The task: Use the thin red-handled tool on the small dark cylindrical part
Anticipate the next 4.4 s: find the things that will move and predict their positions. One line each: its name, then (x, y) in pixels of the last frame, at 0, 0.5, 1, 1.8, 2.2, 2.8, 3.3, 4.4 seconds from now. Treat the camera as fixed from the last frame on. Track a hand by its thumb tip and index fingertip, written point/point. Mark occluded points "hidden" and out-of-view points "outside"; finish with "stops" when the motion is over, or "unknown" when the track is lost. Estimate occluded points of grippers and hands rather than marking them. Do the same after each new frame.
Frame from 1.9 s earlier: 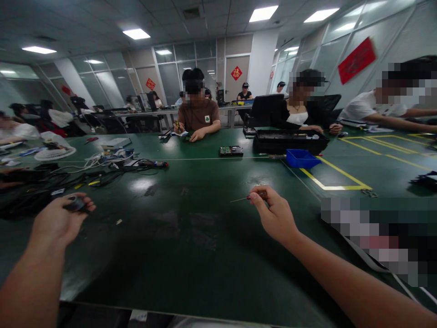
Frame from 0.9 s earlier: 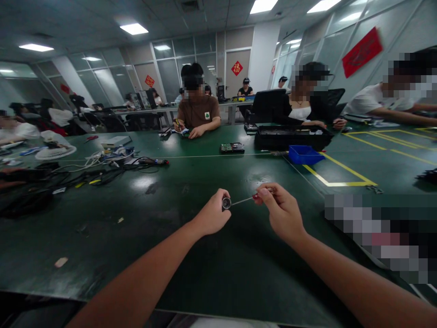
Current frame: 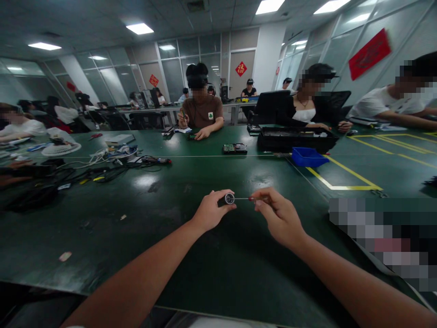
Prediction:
small dark cylindrical part: (227, 200) (228, 201) (228, 201) (228, 201) (227, 200) (226, 200) (225, 198) (229, 209)
left hand: (237, 206)/(236, 195) (237, 209)/(236, 198) (236, 207)/(236, 196) (236, 208)/(235, 197) (236, 208)/(234, 196) (235, 208)/(233, 197) (234, 205)/(231, 196) (234, 214)/(233, 207)
right hand: (255, 198)/(251, 198) (259, 190)/(255, 189) (262, 188)/(258, 189) (260, 194)/(257, 193) (257, 196)/(254, 194) stops

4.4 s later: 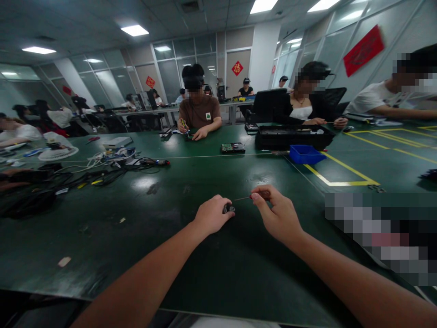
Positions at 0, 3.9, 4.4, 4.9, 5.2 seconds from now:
small dark cylindrical part: (228, 209) (50, 221) (187, 189) (222, 200) (224, 201)
left hand: (233, 214)/(232, 206) (58, 217)/(52, 211) (187, 192)/(191, 186) (225, 205)/(229, 196) (228, 206)/(232, 194)

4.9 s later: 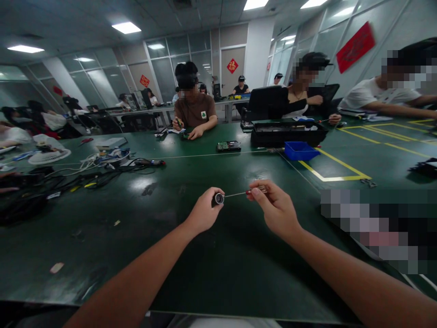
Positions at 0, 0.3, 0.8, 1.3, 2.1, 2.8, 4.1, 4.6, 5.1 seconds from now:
right hand: (252, 190)/(248, 188) (246, 193)/(243, 191) (245, 196)/(242, 196) (249, 192)/(242, 192) (252, 188)/(248, 188) (250, 191)/(247, 190) (252, 192)/(248, 190) (244, 196)/(241, 194) (245, 194)/(242, 192)

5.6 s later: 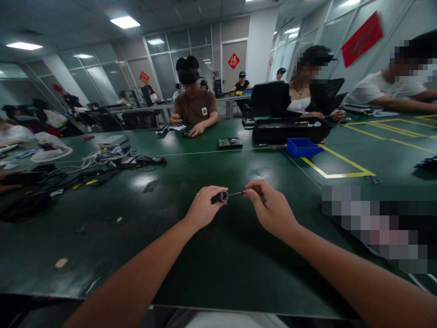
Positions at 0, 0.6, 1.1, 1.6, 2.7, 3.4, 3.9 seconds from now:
small dark cylindrical part: (221, 197) (221, 196) (222, 197) (221, 197) (223, 205) (209, 191) (200, 186)
left hand: (224, 202)/(228, 190) (225, 202)/(228, 189) (225, 203)/(229, 191) (225, 203)/(227, 190) (228, 207)/(228, 201) (217, 191)/(217, 187) (199, 181)/(204, 180)

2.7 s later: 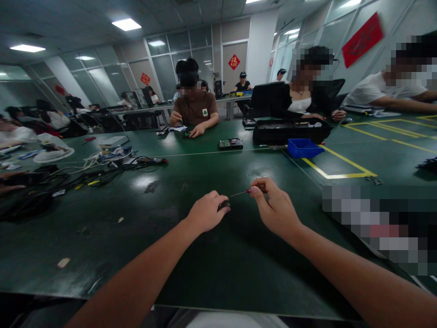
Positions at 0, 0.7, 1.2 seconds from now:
small dark cylindrical part: (224, 206) (210, 192) (201, 187)
left hand: (228, 208)/(228, 201) (218, 192)/(218, 187) (199, 182)/(205, 181)

